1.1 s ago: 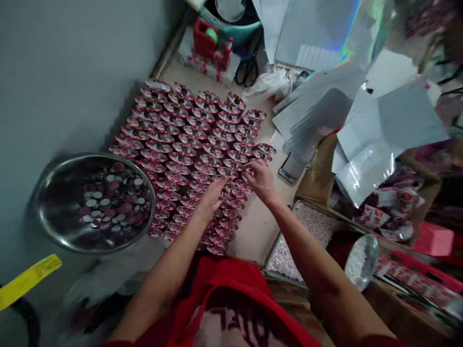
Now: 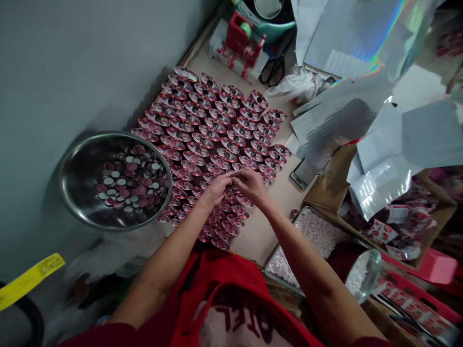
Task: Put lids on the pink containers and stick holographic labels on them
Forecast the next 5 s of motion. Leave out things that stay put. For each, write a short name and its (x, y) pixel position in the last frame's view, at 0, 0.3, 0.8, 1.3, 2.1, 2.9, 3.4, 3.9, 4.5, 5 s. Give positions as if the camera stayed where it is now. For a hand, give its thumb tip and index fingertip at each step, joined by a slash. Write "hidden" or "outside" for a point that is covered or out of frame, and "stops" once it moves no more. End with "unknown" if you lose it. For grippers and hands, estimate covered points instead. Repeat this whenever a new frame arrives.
handful of pink and silver round lids: (229, 185) (235, 184) (224, 182) (217, 178) (207, 172) (228, 170) (207, 162) (209, 170) (194, 163) (193, 165)
left hand: (234, 186)/(243, 175) (242, 190)/(249, 181) (231, 173)/(232, 174) unknown
right hand: (234, 179)/(230, 177) (238, 185)/(235, 182) (245, 168)/(245, 167) (228, 185)/(219, 182) (229, 153)/(229, 151) (229, 152)/(231, 148) (232, 144)/(233, 141) (219, 154)/(217, 153) (205, 140)/(203, 141) (201, 142)/(202, 140)

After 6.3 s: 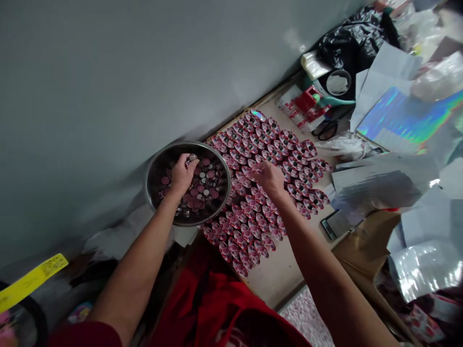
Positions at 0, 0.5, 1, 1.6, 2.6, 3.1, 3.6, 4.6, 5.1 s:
handful of pink and silver round lids: (191, 161) (201, 180) (200, 174) (200, 169) (206, 177) (206, 180) (203, 180) (198, 179) (202, 173)
left hand: (199, 163)/(196, 162) (211, 183)/(206, 183) unknown
right hand: (253, 174)/(257, 171) (212, 178)/(199, 174) (212, 175)/(217, 177) (244, 151)/(245, 147) (240, 156)/(239, 155) (238, 156)/(240, 152) (212, 168)/(210, 172) (198, 174)/(195, 172) (229, 135)/(225, 135)

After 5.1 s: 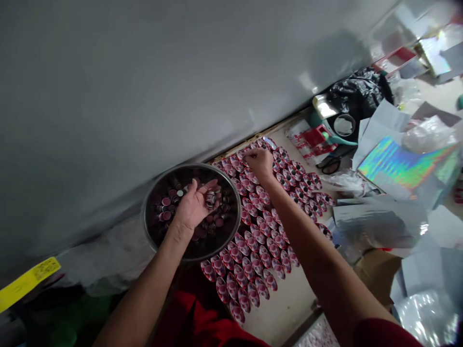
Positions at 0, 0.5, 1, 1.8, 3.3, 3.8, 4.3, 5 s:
handful of pink and silver round lids: (211, 198) (225, 173) (243, 172) (238, 150) (232, 161) (253, 165) (250, 160) (247, 164)
left hand: (195, 180)/(215, 182) (215, 160)/(226, 154) (252, 167)/(253, 153) (242, 148)/(244, 142) (240, 156)/(243, 149) (264, 160)/(260, 155) (259, 157)/(257, 153) (258, 155)/(255, 155)
right hand: (242, 160)/(238, 158) (245, 159)/(248, 152) (249, 165)/(249, 167) (259, 149)/(258, 147) (250, 151)/(248, 149) (269, 159)/(266, 159) (271, 164)/(276, 160) (269, 168)/(268, 166)

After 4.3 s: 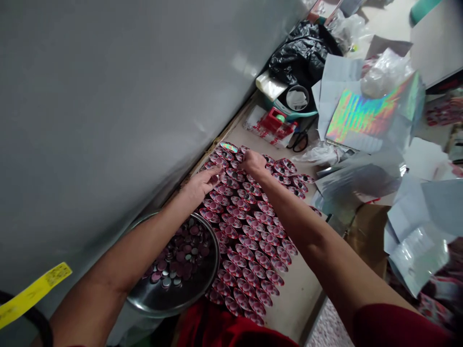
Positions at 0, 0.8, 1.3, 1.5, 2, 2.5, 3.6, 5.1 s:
handful of pink and silver round lids: (214, 178) (213, 183) (216, 186) (219, 188) hidden hidden hidden hidden
handful of pink and silver round lids: hidden hidden hidden hidden hidden hidden (168, 255) (246, 223)
left hand: (222, 171)/(218, 168) (220, 170)/(217, 171) (228, 172)/(223, 174) (231, 171)/(227, 176) (222, 180)/(222, 175) (247, 204)/(250, 196) (171, 239)/(176, 238) (251, 214)/(249, 212)
right hand: (240, 169)/(243, 162) (238, 175)/(238, 172) (228, 178)/(225, 175) (230, 179)/(228, 179) (230, 181)/(232, 175) (247, 194)/(247, 190) (243, 214)/(250, 214) (255, 191)/(257, 188)

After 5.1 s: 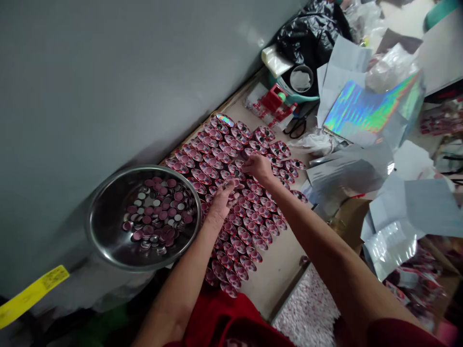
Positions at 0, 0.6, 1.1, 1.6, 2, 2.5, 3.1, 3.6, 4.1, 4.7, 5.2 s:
handful of pink and silver round lids: (231, 193) (227, 188) (228, 199) (242, 208) (244, 207) (250, 199) (253, 213) (242, 210) (241, 216) (255, 217) hidden
left hand: (237, 182)/(235, 184) (237, 181)/(235, 185) (228, 185)/(236, 185) (252, 212)/(250, 199) (247, 197)/(246, 198) (247, 193)/(252, 185) (258, 212)/(266, 200) (246, 205)/(247, 198) (237, 203)/(246, 204) (259, 206)/(263, 206) (260, 186)/(269, 190)
right hand: (245, 168)/(247, 166) (240, 178)/(240, 179) (238, 172)/(239, 165) (246, 207)/(245, 204) (272, 175)/(270, 172) (268, 173)/(270, 170) (260, 206)/(256, 206) (267, 182)/(263, 182) (262, 183)/(263, 179) (284, 199)/(282, 196) (280, 191)/(283, 187)

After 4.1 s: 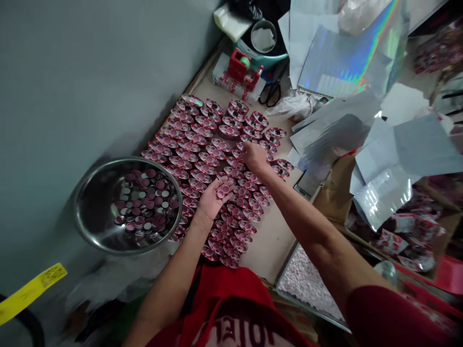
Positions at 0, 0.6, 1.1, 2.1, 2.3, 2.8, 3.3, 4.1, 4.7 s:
handful of pink and silver round lids: (223, 191) (238, 190) hidden hidden hidden hidden hidden hidden hidden
left hand: (217, 179)/(226, 178) (241, 178)/(245, 178) (237, 158)/(248, 160) (226, 195)/(225, 193) (232, 201)/(234, 193) (231, 198)/(233, 194) (244, 188)/(247, 185) (289, 190)/(287, 183) (162, 196)/(150, 182)
right hand: (242, 156)/(242, 152) (266, 167)/(264, 165) (263, 161)/(266, 157) (258, 168)/(261, 164) (259, 169)/(260, 166) (240, 201)/(238, 202) (284, 169)/(282, 167) (283, 179)/(278, 177) (274, 177)/(281, 176)

